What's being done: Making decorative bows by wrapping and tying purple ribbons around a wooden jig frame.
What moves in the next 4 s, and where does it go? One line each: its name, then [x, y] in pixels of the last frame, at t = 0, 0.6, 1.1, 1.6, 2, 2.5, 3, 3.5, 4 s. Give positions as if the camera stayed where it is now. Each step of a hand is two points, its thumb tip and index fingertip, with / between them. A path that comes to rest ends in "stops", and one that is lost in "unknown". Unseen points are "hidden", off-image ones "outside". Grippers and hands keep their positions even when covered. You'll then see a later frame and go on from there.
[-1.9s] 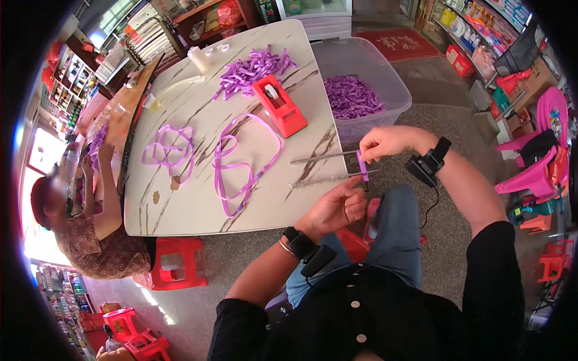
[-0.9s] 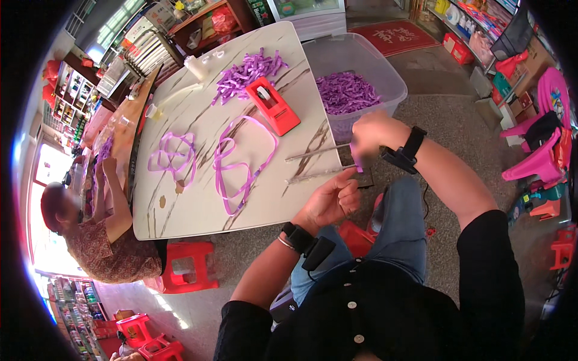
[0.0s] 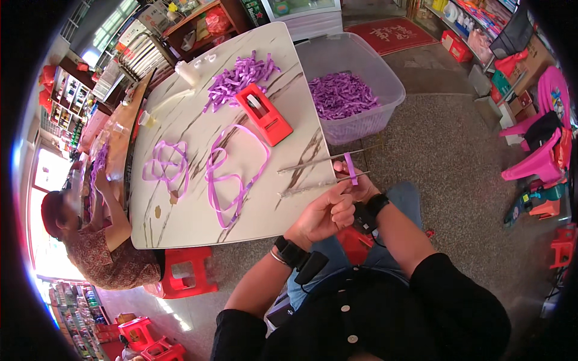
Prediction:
right hand: [341, 165]/[333, 166] [362, 156]/[356, 166] [357, 161]/[355, 169] [340, 169]/[337, 174] [356, 159]/[365, 165] [357, 161]/[362, 165] [347, 166]/[341, 169] [355, 160]/[346, 163] [357, 157]/[352, 163]

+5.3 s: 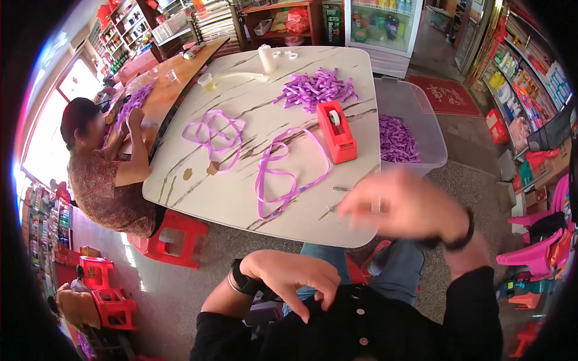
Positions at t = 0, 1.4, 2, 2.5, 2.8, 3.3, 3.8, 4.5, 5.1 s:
purple ribbon: [303, 190] [313, 179] [392, 96] [453, 180] [439, 207] [434, 211] [476, 187] [422, 182] [409, 218]
left hand: [304, 324]/[325, 311] [303, 186]/[301, 183] [421, 62]/[425, 68] [458, 176]/[451, 172] [437, 206]/[429, 211] [432, 209]/[426, 215] [481, 184]/[478, 195] [395, 137]/[395, 154] [353, 206]/[347, 217]
right hand: [360, 219]/[348, 202] [352, 338]/[313, 318] [439, 175]/[443, 135] [474, 191]/[459, 203] [463, 210]/[450, 216] [460, 211]/[452, 211] [449, 219]/[437, 212] [420, 261]/[422, 256] [444, 247]/[454, 226]

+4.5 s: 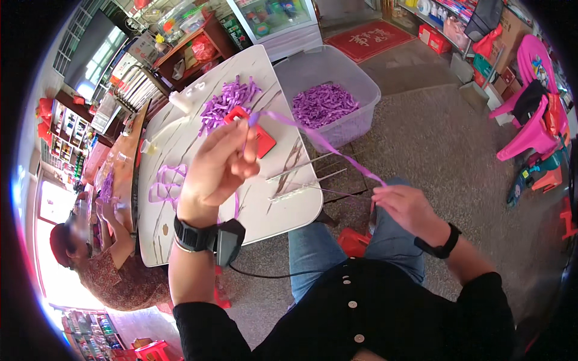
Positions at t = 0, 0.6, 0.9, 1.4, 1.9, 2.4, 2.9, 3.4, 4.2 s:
purple ribbon: [316, 137] [333, 174] [335, 183] [332, 191] [336, 213] [336, 213] [333, 194] [341, 213] [319, 210]
left hand: [238, 124]/[249, 135] [268, 193]/[269, 205] [273, 193]/[274, 207] [275, 195]/[276, 210] [285, 201]/[285, 216] [293, 203]/[291, 219] [299, 203]/[295, 201] [298, 209]/[300, 225] [306, 210]/[306, 218]
right hand: [381, 207]/[379, 201] [395, 181]/[392, 155] [378, 186]/[385, 142] [350, 198]/[347, 147] [322, 202]/[303, 205] [318, 208]/[313, 201] [321, 193]/[320, 188] [326, 208]/[315, 201] [344, 203]/[347, 217]

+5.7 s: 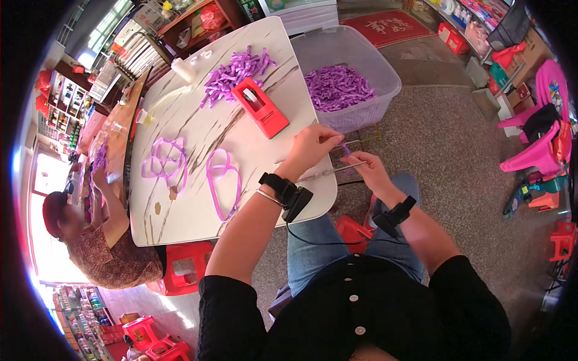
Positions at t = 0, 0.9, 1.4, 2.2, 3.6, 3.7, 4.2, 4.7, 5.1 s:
purple ribbon: [346, 150] [344, 158] [353, 190] [361, 210] [337, 139] [344, 147] [352, 183] [349, 153] [341, 144]
right hand: [349, 160]/[342, 162] [346, 160]/[341, 162] [365, 243]/[365, 242] [377, 284]/[374, 281] [325, 104]/[322, 110] [331, 120]/[332, 128] [363, 220]/[354, 223] [362, 146]/[347, 146] [335, 115]/[325, 120]

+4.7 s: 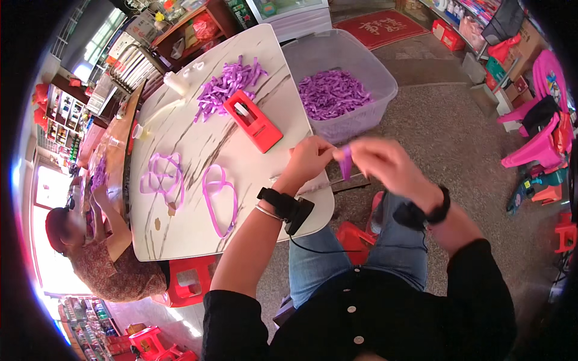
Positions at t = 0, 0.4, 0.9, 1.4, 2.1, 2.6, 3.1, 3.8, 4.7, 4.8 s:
purple ribbon: [346, 163] [338, 153] [339, 153] [344, 168] stops
left hand: [334, 154]/[332, 156] [323, 144]/[323, 148] [326, 145]/[324, 145] [337, 154]/[334, 153] [338, 153]/[330, 154] [337, 194]/[348, 198] [339, 190]/[350, 183] [343, 196]/[343, 190] stops
right hand: [357, 158]/[342, 158] [331, 124]/[321, 129] [334, 124]/[324, 127] [345, 171]/[339, 174] [349, 183]/[353, 185] [349, 183]/[348, 188] [355, 180]/[355, 188] [253, 119]/[258, 120] [300, 124]/[304, 121] [315, 132]/[321, 132]

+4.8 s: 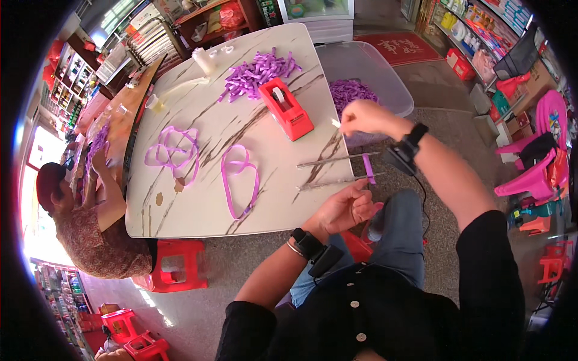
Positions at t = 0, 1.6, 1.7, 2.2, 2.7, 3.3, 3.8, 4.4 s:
right hand: [342, 131]/[347, 132] [376, 185]/[371, 183] [361, 187]/[356, 188] [357, 169]/[350, 173] [365, 167]/[362, 171] [376, 161]/[368, 168] [372, 165]/[367, 168] [351, 171]/[346, 176]

